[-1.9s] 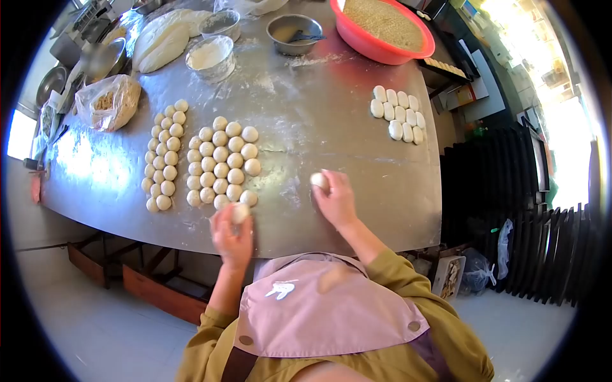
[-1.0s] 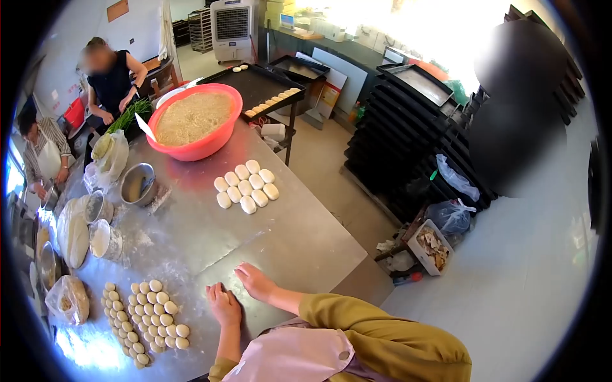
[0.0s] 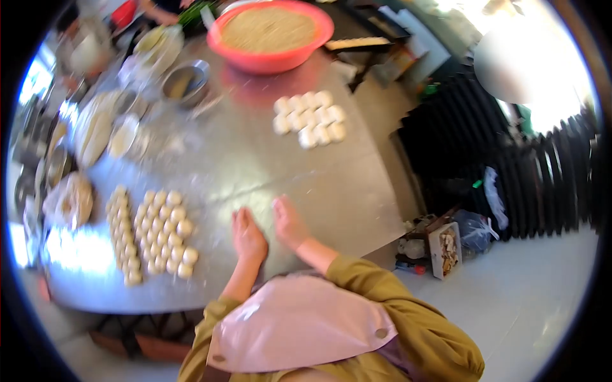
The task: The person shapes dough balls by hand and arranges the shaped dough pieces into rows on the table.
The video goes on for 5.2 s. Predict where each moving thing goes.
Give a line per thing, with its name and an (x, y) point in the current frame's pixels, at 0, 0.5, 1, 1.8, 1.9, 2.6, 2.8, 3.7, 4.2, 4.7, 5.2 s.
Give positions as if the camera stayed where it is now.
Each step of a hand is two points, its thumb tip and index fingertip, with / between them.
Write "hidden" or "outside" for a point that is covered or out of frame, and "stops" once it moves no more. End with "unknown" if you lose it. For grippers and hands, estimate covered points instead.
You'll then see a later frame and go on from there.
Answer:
white dough piece: hidden (288, 223) (287, 221) (286, 217) (288, 217) (288, 223) (289, 201) (294, 139) stops
left hand: (253, 226)/(245, 209) (249, 199)/(230, 187) (254, 203)/(237, 190) (273, 211)/(270, 198) (270, 211)/(267, 199) (289, 225)/(290, 213) (292, 200)/(286, 191) (288, 145)/(281, 144) (290, 145)/(279, 138) (245, 183)/(239, 174) (249, 231)/(244, 221)
right hand: (276, 209)/(277, 201) (263, 189)/(273, 173) (266, 194)/(273, 179) (299, 197)/(287, 189) (307, 194)/(293, 186) (304, 208)/(302, 199) (296, 204)/(293, 197) (295, 145)/(303, 136) (298, 156)/(303, 148) (316, 177)/(316, 171) (306, 185)/(308, 178)

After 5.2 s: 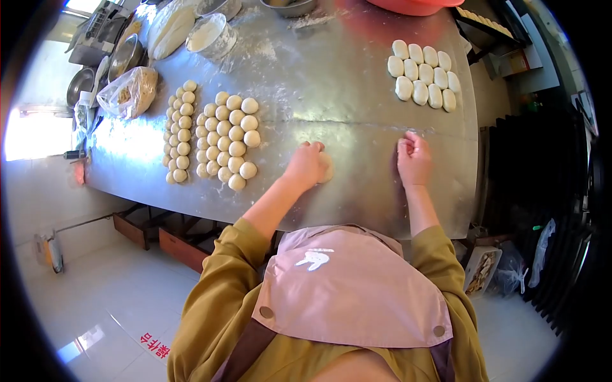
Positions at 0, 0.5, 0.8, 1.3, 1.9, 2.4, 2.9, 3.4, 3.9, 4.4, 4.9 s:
white dough piece: (324, 168) (325, 175) (328, 164) (358, 144) (373, 68) (384, 47) stops
white dough piece: (248, 170) (248, 170) (248, 170) (248, 170) (248, 170) (248, 170) (248, 170) (248, 170) (248, 170) (248, 174) (363, 164)
white dough piece: (237, 181) (237, 181) (237, 181) (237, 181) (237, 181) (237, 181) (237, 181) (237, 181) (237, 181) (236, 184) (313, 169)
left hand: (324, 165)/(321, 152) (326, 167)/(324, 151) (311, 137)/(325, 132) (332, 125)/(349, 118) (375, 60)/(367, 56) (385, 40)/(376, 38) (380, 49)/(371, 41) (368, 84)/(349, 69) (259, 192)/(238, 177) (243, 189)/(233, 182) (313, 178)/(314, 164)
right hand: (401, 142)/(405, 135) (334, 173)/(338, 153) (334, 164)/(336, 145) (365, 145)/(371, 125) (449, 130)/(460, 125) (449, 137)/(455, 131) (450, 137)/(454, 131) (449, 139)/(452, 134) (382, 132)/(390, 121) (250, 181)/(243, 165) (356, 172)/(368, 156)

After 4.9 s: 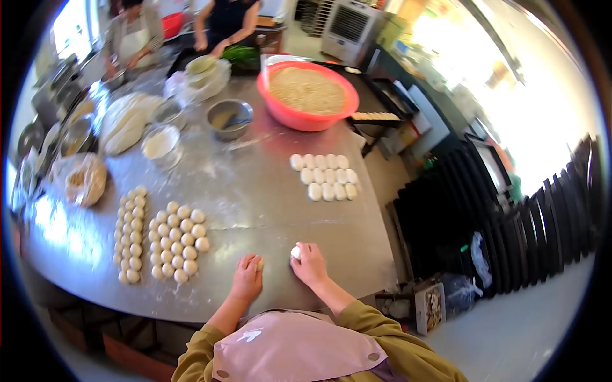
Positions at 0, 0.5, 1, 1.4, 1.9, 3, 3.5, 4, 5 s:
left hand: (260, 270)/(259, 259) (268, 257)/(270, 253) (264, 256)/(262, 248) (269, 257)/(268, 245) (271, 255)/(261, 241) (268, 230)/(254, 217) (270, 235)/(261, 224) (266, 238)/(262, 227) (293, 253)/(294, 240)
right hand: (292, 259)/(299, 245) (289, 249)/(290, 243) (286, 248)/(291, 238) (282, 251)/(282, 242) (284, 248)/(287, 238) (275, 226)/(284, 214) (276, 233)/(282, 222) (305, 229)/(298, 222) (313, 236)/(312, 230)

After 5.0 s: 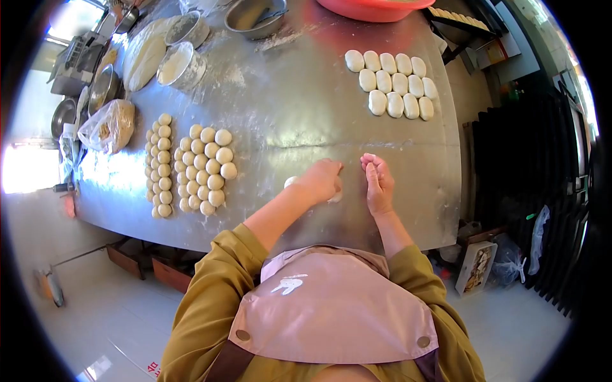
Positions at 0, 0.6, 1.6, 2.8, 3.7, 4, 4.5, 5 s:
white dough piece: (335, 193) (348, 144) (350, 80) stops
white dough piece: (291, 182) (291, 182) (291, 182) (299, 196) (291, 196) (311, 190) (348, 138) (360, 102)
left hand: (337, 186)/(342, 168) (347, 138)/(345, 129) (347, 76)/(337, 73) (294, 194)/(302, 176) (263, 175)/(293, 166) (274, 167)/(306, 158) (347, 140)/(351, 138) (360, 102)/(351, 101)
right hand: (367, 167)/(367, 158) (349, 151)/(348, 143) (357, 138)/(360, 131) (352, 155)/(355, 145) (299, 201)/(300, 180) (317, 192)/(320, 173) (354, 143)/(359, 129) (383, 141)/(389, 131)

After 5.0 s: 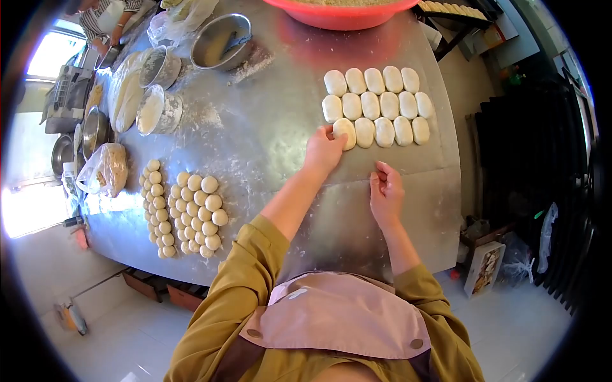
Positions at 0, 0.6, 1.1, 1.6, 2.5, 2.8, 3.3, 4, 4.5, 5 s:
white dough piece: (220, 217) (220, 217) (220, 217) (220, 217) (269, 215) (281, 212) (258, 161) (270, 171) (309, 227) hidden
white dough piece: (207, 250) (207, 250) (207, 250) (207, 250) (231, 253) (239, 239) hidden hidden hidden hidden
left hand: (345, 134)/(335, 131) (347, 147)/(327, 133) (348, 150)/(327, 133) (229, 251)/(205, 244) (238, 260)/(221, 251) (244, 243)/(231, 233) (237, 173)/(228, 162) (260, 206)/(257, 201) (278, 231)/(274, 223) (290, 244)/(282, 233)
right hand: (373, 176)/(379, 164) (372, 177)/(378, 167) (370, 180)/(374, 171) (363, 179)/(365, 169) (260, 223)/(257, 211) (271, 219)/(273, 204) (251, 171)/(249, 154) (259, 180)/(258, 166) (297, 227)/(297, 220) (307, 240)/(309, 231)

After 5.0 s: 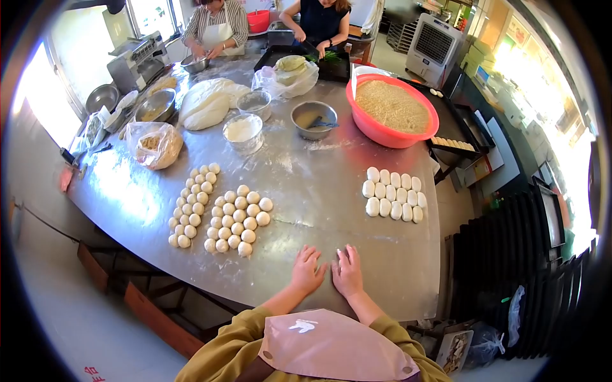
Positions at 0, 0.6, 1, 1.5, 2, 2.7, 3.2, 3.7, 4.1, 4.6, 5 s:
white dough piece: hidden hidden hidden (340, 272) (341, 270) (343, 267) (344, 272) (359, 263) (410, 233) stops
left hand: (322, 263)/(319, 252) (317, 263)/(320, 250) (323, 261)/(315, 247) (327, 239)/(317, 223) (327, 245)/(320, 230) (333, 255)/(336, 245) (344, 268)/(347, 255) (366, 264)/(363, 255) (403, 230)/(399, 229) (410, 228)/(404, 223) (382, 236)/(382, 231)
right hand: (338, 262)/(342, 253) (335, 261)/(336, 251) (332, 261)/(335, 252) (332, 236)/(342, 224) (333, 242)/(342, 233) (361, 254)/(352, 245) (363, 257)/(363, 250) (364, 266)/(362, 255) (414, 231)/(414, 230) (414, 229)/(415, 230) (417, 229)/(419, 229)

